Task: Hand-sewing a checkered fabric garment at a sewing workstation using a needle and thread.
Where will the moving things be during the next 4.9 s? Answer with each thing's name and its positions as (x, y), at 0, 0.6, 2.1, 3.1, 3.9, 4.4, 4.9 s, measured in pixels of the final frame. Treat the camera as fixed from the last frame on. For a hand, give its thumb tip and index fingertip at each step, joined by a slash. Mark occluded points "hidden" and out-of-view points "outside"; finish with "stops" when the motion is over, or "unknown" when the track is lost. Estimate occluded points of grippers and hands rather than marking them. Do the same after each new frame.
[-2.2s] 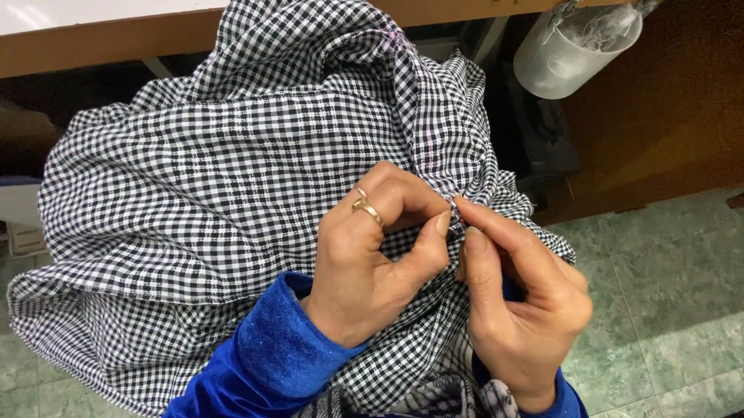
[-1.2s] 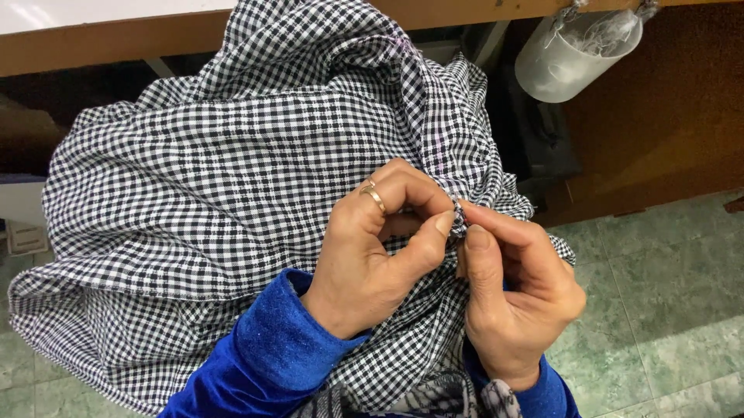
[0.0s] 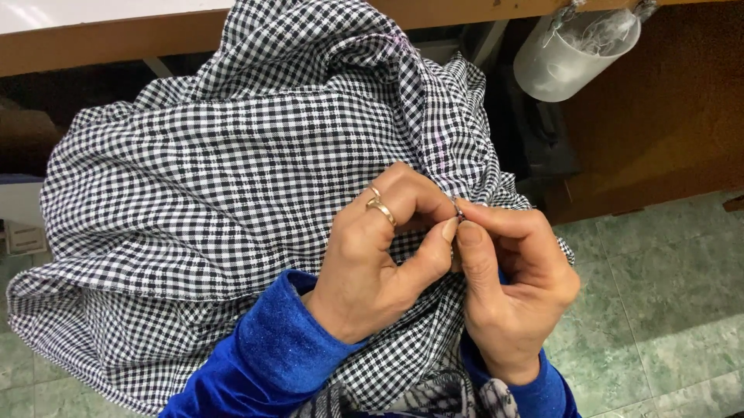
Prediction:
blue-handled seam ripper: hidden (510, 240) (520, 283) stops
left hand: (452, 221)/(445, 229) (449, 213)/(441, 222) (445, 210)/(438, 215) (448, 210)/(447, 216) stops

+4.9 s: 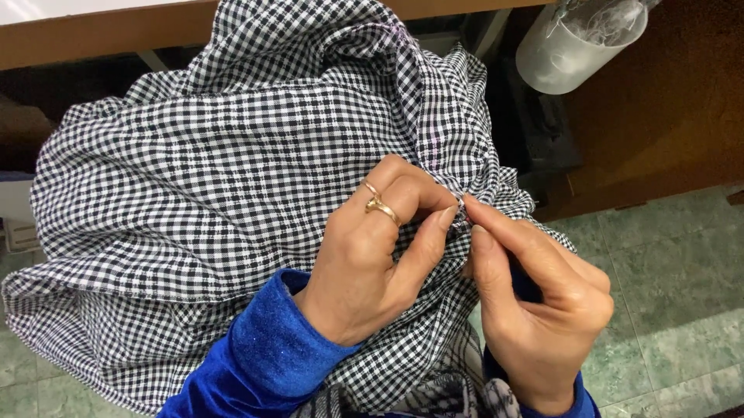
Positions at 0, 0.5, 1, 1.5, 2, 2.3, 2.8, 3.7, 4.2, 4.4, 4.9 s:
left hand: (447, 209)/(449, 216) (448, 209)/(448, 215) (443, 209)/(448, 215) (447, 210)/(448, 220) (445, 210)/(447, 220) (444, 208)/(446, 218) (444, 210)/(447, 219) (441, 208)/(438, 225) stops

